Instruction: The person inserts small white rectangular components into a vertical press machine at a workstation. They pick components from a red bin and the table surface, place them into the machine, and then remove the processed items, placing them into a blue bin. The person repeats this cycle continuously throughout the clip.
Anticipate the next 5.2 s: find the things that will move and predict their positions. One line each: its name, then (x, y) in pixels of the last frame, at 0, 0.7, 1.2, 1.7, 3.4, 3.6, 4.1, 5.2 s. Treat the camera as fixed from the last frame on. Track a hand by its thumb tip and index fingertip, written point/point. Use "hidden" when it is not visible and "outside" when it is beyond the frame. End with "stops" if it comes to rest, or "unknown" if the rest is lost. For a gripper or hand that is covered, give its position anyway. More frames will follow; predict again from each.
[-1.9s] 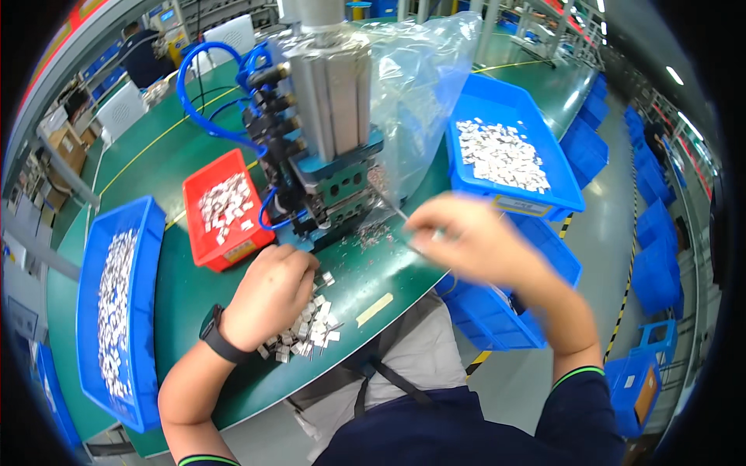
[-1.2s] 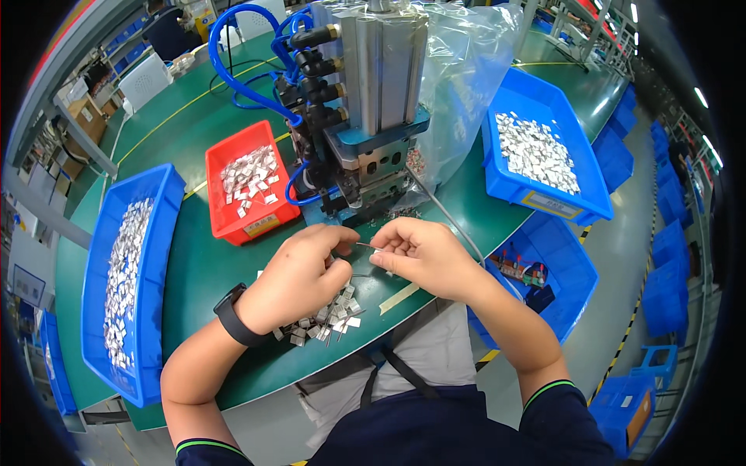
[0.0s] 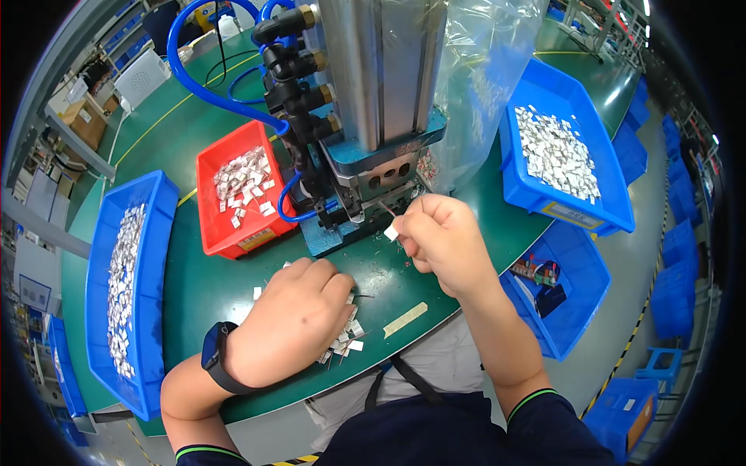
small white component with wire leads: (392, 232) (385, 217) (388, 222) (386, 250) hidden hidden hidden hidden
small white component with wire leads: hidden hidden (362, 267) (368, 253) (372, 252) (378, 267) (373, 255) (381, 216)
left hand: (345, 309)/(343, 292) (346, 301)/(341, 290) (356, 279)/(347, 271) (356, 260)/(350, 259) (370, 270)/(362, 265) (373, 277)/(365, 274) (366, 265)/(363, 271) (374, 292)/(368, 283)
right hand: (401, 219)/(407, 234) (396, 207)/(398, 225) (391, 208)/(392, 220) (383, 233)/(382, 235) (379, 247)/(377, 251) (384, 243)/(382, 246) (382, 254)/(380, 260) (394, 205)/(396, 220)

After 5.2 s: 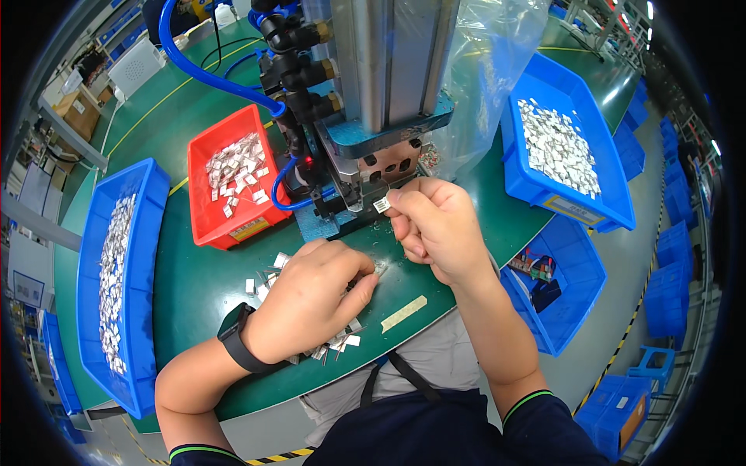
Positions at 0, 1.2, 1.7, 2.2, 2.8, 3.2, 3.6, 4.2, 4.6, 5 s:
small white component with wire leads: hidden (368, 279) (381, 270) (388, 242) (378, 245) (384, 247) (397, 220) (382, 205) (380, 203) (386, 207)
left hand: (373, 285)/(366, 275) (358, 289)/(355, 277) (370, 279)/(362, 270) (386, 258)/(371, 254) (374, 259)/(361, 251) (380, 279)/(365, 252) (362, 314)/(358, 294) (342, 306)/(348, 294) (338, 301)/(346, 295) (337, 300)/(346, 294)
right hand: (395, 194)/(396, 210) (403, 227)/(409, 217) (400, 241)/(399, 244) (404, 232)/(401, 233) (391, 241)/(390, 237) (394, 247)/(388, 252) (397, 209)/(400, 229) (392, 194)/(391, 216) stops

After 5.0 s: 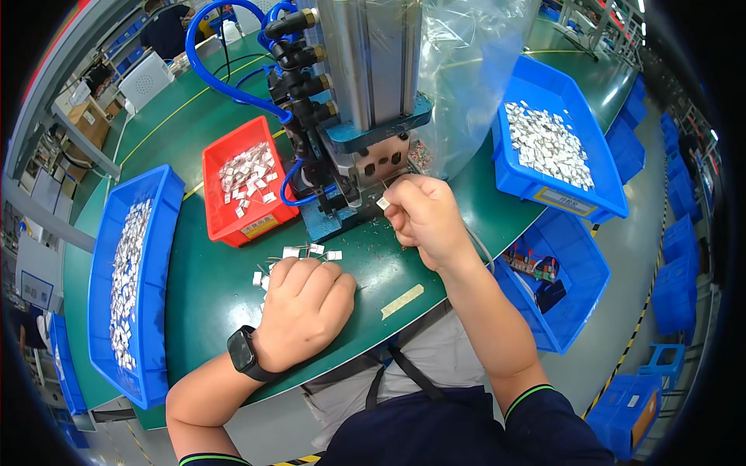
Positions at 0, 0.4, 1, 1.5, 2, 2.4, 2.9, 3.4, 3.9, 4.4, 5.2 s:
small white component with wire leads: (384, 203) (379, 239) hidden hidden hidden hidden hidden hidden hidden hidden hidden
small white component with wire leads: hidden (339, 258) (355, 247) (390, 209) (392, 191) (386, 192) (395, 204) (420, 234) hidden hidden hidden
small white component with wire leads: hidden hidden hidden hidden hidden hidden hidden (356, 249) (362, 253) (386, 222) (382, 204)
left hand: (341, 290)/(348, 282) (334, 251)/(333, 249) (338, 241)/(342, 241) (364, 278)/(359, 266) (345, 290)/(347, 266) (343, 293)/(343, 275) (339, 294)/(340, 279) (350, 260)/(348, 252) (350, 260)/(349, 246) (342, 259)/(334, 243) (329, 277)/(336, 255)
right hand: (390, 192)/(389, 209) (381, 219)/(381, 237) (353, 250)/(358, 257) (394, 201)/(399, 223) (399, 184)/(399, 203) (391, 187)/(393, 206) (398, 196)/(400, 212) (406, 212)/(414, 219) (371, 248)/(367, 256) (390, 215)/(390, 234) (388, 192)/(386, 210)

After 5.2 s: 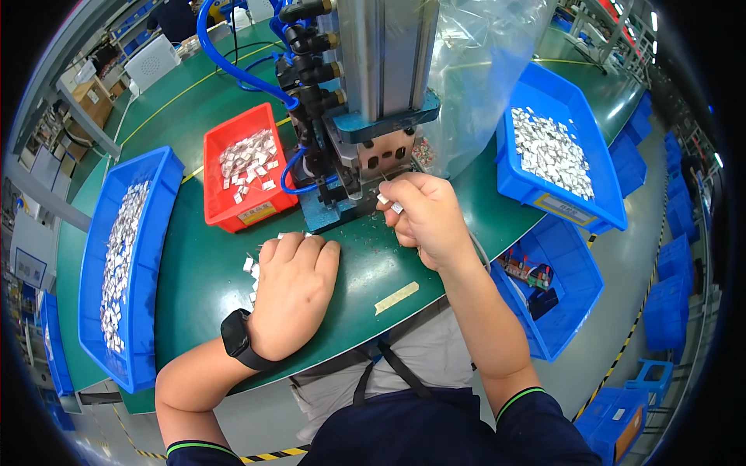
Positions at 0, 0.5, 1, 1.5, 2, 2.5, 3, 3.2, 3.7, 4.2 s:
small white component with wire leads: hidden (335, 241) (349, 239) (397, 197) (396, 180) (389, 186) (391, 199) hidden hidden hidden
left hand: (324, 268)/(332, 246) (328, 248)/(330, 228) (329, 238)/(318, 218) (353, 280)/(354, 263) (351, 280)/(355, 267) (326, 270)/(331, 248) (322, 273)/(321, 262) (323, 276)/(317, 270) (337, 268)/(330, 264) (337, 256)/(331, 247)
right hand: (389, 186)/(386, 204) (374, 215)/(370, 221) (343, 243)/(350, 254) (391, 199)/(393, 213) (396, 179)/(399, 195) (393, 185)/(392, 198) (392, 198)/(389, 199) (386, 202)/(391, 202) (399, 197)/(409, 203) (406, 192)/(414, 197)

